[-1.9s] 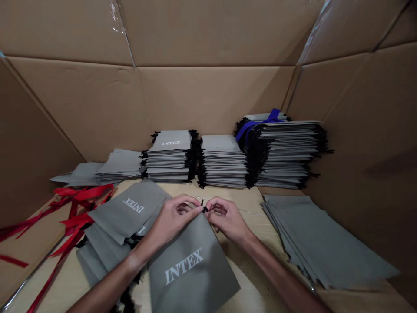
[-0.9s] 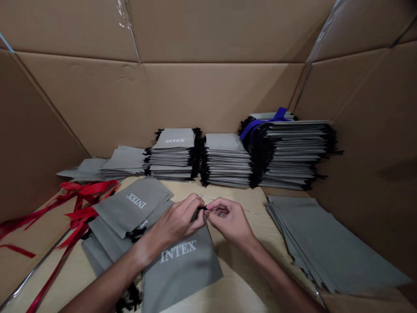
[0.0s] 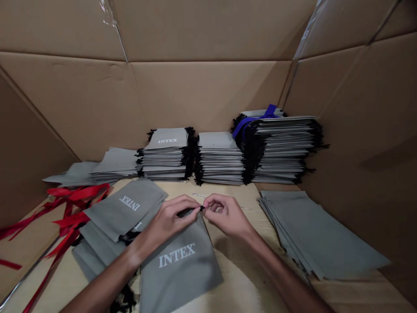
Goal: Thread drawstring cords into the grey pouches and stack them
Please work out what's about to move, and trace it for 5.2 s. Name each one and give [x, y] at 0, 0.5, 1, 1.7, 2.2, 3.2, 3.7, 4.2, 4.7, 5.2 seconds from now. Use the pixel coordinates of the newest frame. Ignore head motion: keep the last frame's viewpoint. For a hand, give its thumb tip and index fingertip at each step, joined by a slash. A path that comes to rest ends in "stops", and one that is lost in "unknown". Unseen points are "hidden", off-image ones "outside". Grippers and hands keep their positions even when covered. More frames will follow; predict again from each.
grey INTEX drawstring pouch: [180, 261] [175, 266] [177, 272] [190, 267] [193, 268] [190, 279] [197, 265] [193, 266] [191, 265] [190, 271]
left hand: [197, 210]/[202, 210] [195, 211]/[198, 212] [199, 212]/[198, 214] [201, 203]/[197, 200] [200, 203]/[192, 196] [200, 205]/[188, 197] [199, 201]/[185, 198] [201, 209]/[203, 199] [200, 206]/[192, 200] [202, 210]/[191, 204]
right hand: [204, 212]/[202, 210] [202, 215]/[200, 213] [205, 215]/[203, 212] [201, 205]/[201, 201] [202, 206]/[202, 201] [201, 208]/[205, 205] [202, 205]/[201, 201] [202, 204]/[202, 204] [205, 201]/[206, 202] [202, 215]/[199, 210]

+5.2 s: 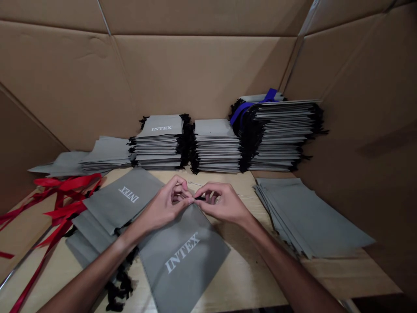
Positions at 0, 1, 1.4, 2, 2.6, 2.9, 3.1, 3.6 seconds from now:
grey INTEX drawstring pouch: [184, 256] [182, 254] [183, 253] [182, 260] [185, 265] [185, 256] [184, 259] [185, 260]
left hand: [196, 198]/[186, 192] [193, 197]/[189, 192] [194, 195]/[196, 196] [196, 196]/[193, 205] [195, 194]/[193, 203] [196, 198]/[199, 198] [197, 199]/[201, 200] [197, 199]/[196, 206]
right hand: [197, 203]/[194, 198] [204, 199]/[202, 199] [202, 197]/[201, 200] [201, 193]/[203, 200] [203, 188]/[205, 195] [198, 191]/[200, 200] [197, 192]/[201, 203] [198, 194]/[200, 201]

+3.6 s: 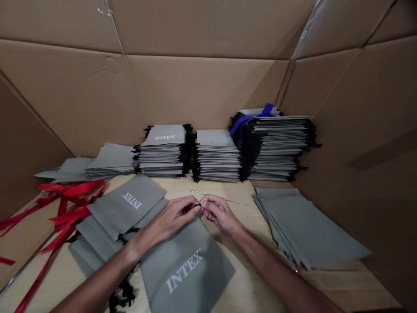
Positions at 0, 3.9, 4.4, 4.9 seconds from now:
grey INTEX drawstring pouch: [186, 270] [133, 202] stops
left hand: [200, 207]/[198, 214] [100, 212]/[102, 212] [99, 211]/[101, 215] [88, 229]/[107, 212]

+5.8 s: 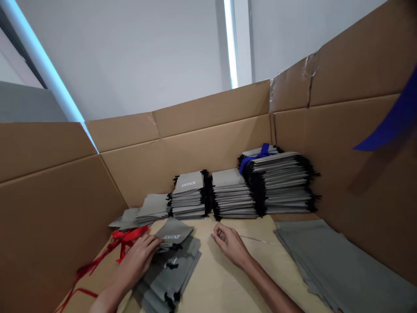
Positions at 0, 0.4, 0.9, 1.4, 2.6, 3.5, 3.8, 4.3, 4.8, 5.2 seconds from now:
grey INTEX drawstring pouch: [172, 235] [215, 275] [221, 267] [225, 273] [227, 279] [237, 272] [239, 276] [243, 276] [248, 276] [264, 278]
pile of grey drawstring pouches: [169, 271] [169, 271] [169, 271] [169, 271] [169, 271] [165, 266] [164, 274] [165, 289] [163, 296] [152, 286]
left hand: [156, 245]/[164, 243] [192, 280]/[210, 282] [201, 261]/[199, 247] [213, 270]/[215, 268] [207, 267]/[213, 267] [150, 259]/[147, 255] [150, 275]/[143, 277] [150, 284]/[148, 265] [164, 280]/[162, 274] [197, 277]/[191, 258]
right hand: [213, 232]/[216, 237] [216, 254]/[212, 263] [204, 255]/[208, 251] [208, 258]/[209, 249] [208, 270]/[210, 266] [220, 272]/[220, 256] [221, 273]/[221, 258] [227, 275]/[225, 258] [230, 272]/[231, 258] [242, 264]/[245, 253]

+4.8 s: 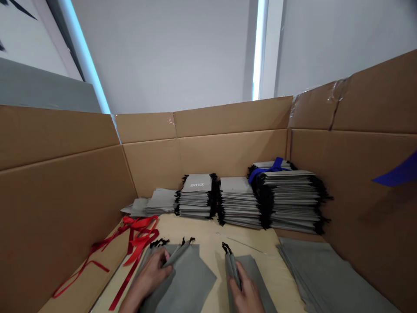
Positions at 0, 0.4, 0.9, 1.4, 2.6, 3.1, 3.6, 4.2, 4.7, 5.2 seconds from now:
grey INTEX drawstring pouch: [245, 282] [260, 286] [243, 288] [242, 288] [242, 289] [243, 292] [250, 293] [255, 291] [274, 298] [270, 299]
pile of grey drawstring pouches: [171, 280] [165, 269] [165, 269] [165, 269] [165, 269] [165, 269] [165, 269] [164, 287] [158, 283] [158, 283]
left hand: [167, 268]/[166, 262] [198, 271]/[193, 253] [215, 270]/[212, 261] [217, 273]/[216, 265] [220, 273]/[220, 268] [210, 270]/[216, 275] [188, 267]/[189, 270] [168, 263]/[168, 262] [200, 276]/[200, 277] [215, 275]/[207, 265]
right hand: [228, 274]/[230, 261] [242, 268]/[245, 259] [230, 272]/[228, 257] [226, 263]/[226, 258] [228, 270]/[228, 254] [219, 270]/[228, 257] [228, 277]/[231, 262] [234, 272]/[238, 258] [249, 278]/[258, 265] [246, 280]/[254, 268]

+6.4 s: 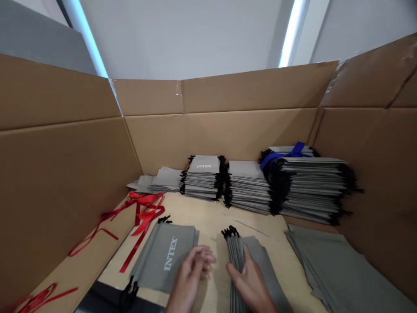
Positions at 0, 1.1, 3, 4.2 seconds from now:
pile of grey drawstring pouches: [164, 257] [164, 257] [230, 283] [222, 244]
left hand: [201, 248]/[206, 250] [200, 251]/[193, 243] [215, 266]/[217, 254] [199, 252]/[189, 224]
right hand: [229, 260]/[236, 243] [241, 258]/[247, 240] [227, 265]/[245, 243] [233, 254]/[232, 241]

